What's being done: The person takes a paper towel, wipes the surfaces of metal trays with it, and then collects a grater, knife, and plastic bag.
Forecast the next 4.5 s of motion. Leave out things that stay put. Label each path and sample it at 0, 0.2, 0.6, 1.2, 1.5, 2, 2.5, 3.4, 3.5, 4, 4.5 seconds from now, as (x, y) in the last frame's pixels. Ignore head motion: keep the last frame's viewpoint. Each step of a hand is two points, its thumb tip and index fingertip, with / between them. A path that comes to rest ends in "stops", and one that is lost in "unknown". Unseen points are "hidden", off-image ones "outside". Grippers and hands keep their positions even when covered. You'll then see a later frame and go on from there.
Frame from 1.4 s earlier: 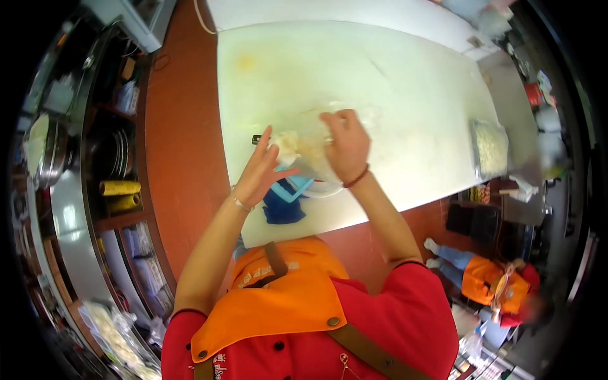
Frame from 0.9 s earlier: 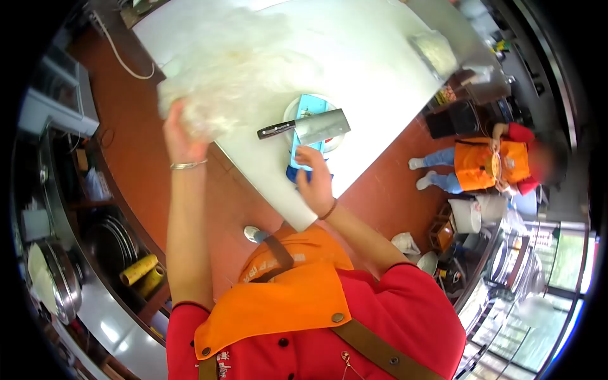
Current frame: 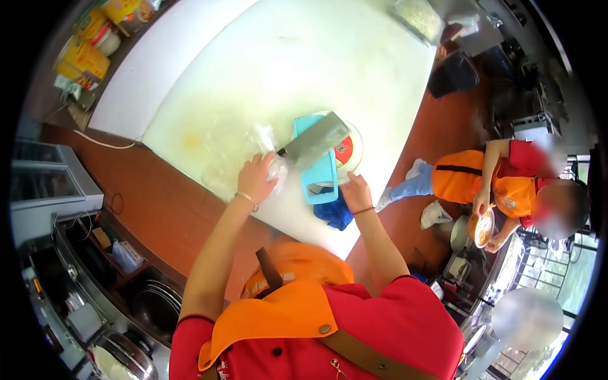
clear plastic bag: (239, 152) (239, 157) (240, 157) (199, 202) (121, 240) (98, 275) (66, 236) (34, 170) (33, 168) hidden (45, 89)
cleaver with black handle: (310, 143) (294, 128) (291, 127) (205, 130) (119, 195) (80, 235) (53, 197) (34, 139) (35, 135) (43, 89) (68, 46)
turquoise grater: (315, 161) (310, 153) (312, 144) (284, 146) (167, 208) (88, 241) (57, 209) (36, 158) (37, 152) (40, 105) hidden
white plate with red center: (336, 149) (331, 148) (333, 147) (279, 154) (171, 208) (94, 224) (59, 199) (37, 149) (38, 144) (42, 100) (59, 54)
left hand: (271, 180)/(270, 154) (274, 172)/(272, 149) (274, 163)/(267, 149) (206, 186)/(199, 171) (133, 232)/(125, 227) (100, 252)/(96, 254) (63, 205)/(64, 210) (37, 150)/(36, 152) (37, 149)/(36, 150) unknown
right hand: (350, 173)/(345, 165) (332, 176)/(325, 167) (321, 172)/(324, 165) (307, 176)/(311, 160) (194, 205)/(189, 191) (102, 232)/(99, 223) (63, 200)/(65, 196) (38, 142)/(43, 142) (39, 137)/(43, 136) (44, 93)/(47, 89) unknown

